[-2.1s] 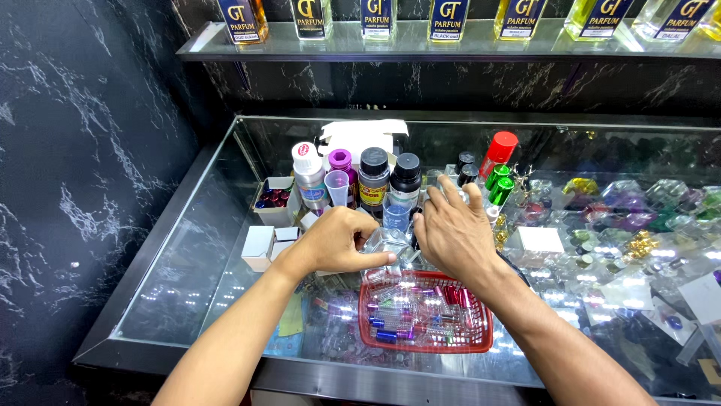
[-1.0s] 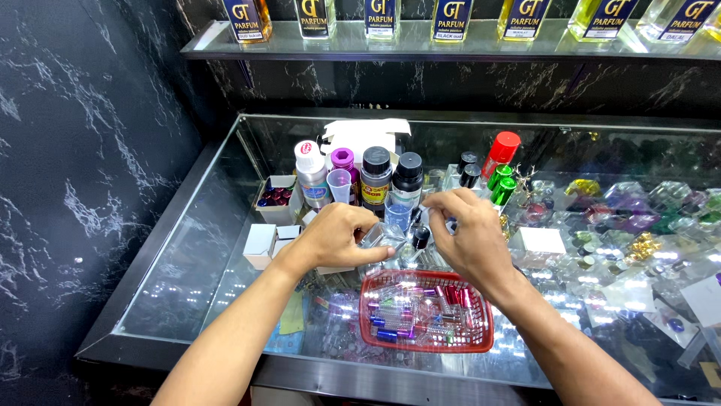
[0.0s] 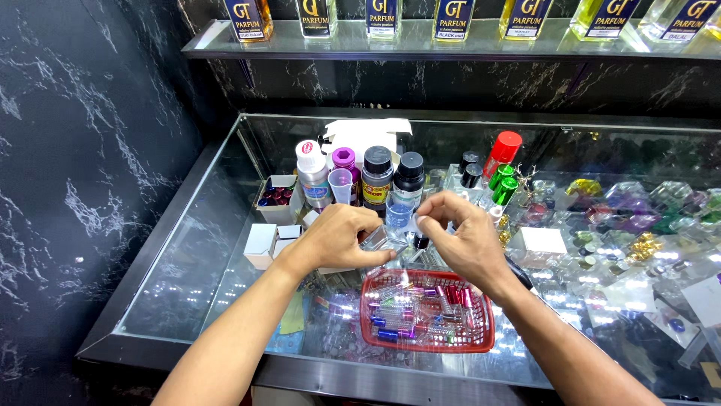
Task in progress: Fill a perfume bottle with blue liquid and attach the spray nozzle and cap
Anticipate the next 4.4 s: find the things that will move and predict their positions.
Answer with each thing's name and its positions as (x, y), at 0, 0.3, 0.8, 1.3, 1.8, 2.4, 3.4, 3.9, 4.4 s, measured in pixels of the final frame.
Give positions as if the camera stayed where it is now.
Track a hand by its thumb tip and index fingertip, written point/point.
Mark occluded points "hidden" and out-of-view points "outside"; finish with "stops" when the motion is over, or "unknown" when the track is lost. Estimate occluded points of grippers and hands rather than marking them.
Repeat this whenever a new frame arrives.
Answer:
clear square glass perfume bottle: (383, 240) (382, 239) (383, 237) (384, 238) (385, 238) (388, 235) (393, 234) stops
small translucent funnel: (416, 223) (406, 222) (399, 218) (400, 221) (403, 221) (402, 216) stops
clear plastic measuring cup: (399, 213) (399, 213) (399, 213) (411, 215) (423, 216) (430, 201) (442, 198) stops
left hand: (393, 251)/(360, 244) (394, 252)/(358, 244) (392, 250)/(357, 240) (393, 251)/(358, 240) (392, 248)/(359, 240) (391, 247)/(372, 238) (397, 243)/(391, 231) stops
right hand: (421, 222)/(416, 214) (419, 215)/(403, 213) (423, 219)/(405, 201) (411, 230)/(407, 212) (414, 232)/(420, 220) (417, 211)/(443, 179) (444, 196)/(446, 165) (422, 206)/(445, 166) (426, 204)/(446, 165)

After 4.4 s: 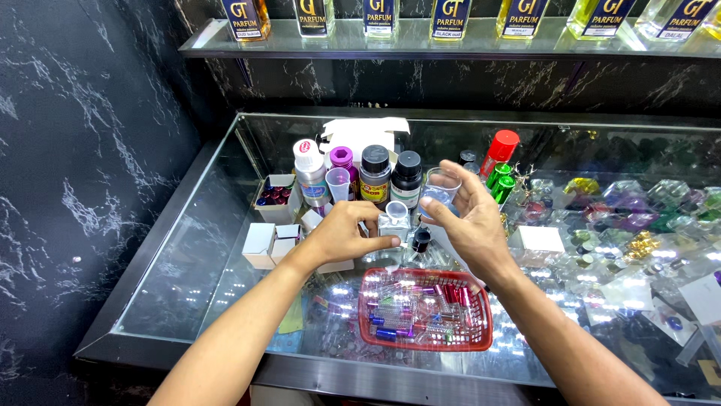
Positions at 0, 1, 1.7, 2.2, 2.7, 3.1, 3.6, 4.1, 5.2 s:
clear plastic measuring cup: (438, 192) (429, 193) (424, 194) stops
left hand: (397, 240)/(391, 228) (394, 225)/(391, 205) (383, 212)/(386, 213) stops
right hand: (423, 203)/(444, 163) (417, 210)/(435, 168) (414, 213)/(428, 170) (415, 213)/(425, 172) (413, 211)/(422, 174) stops

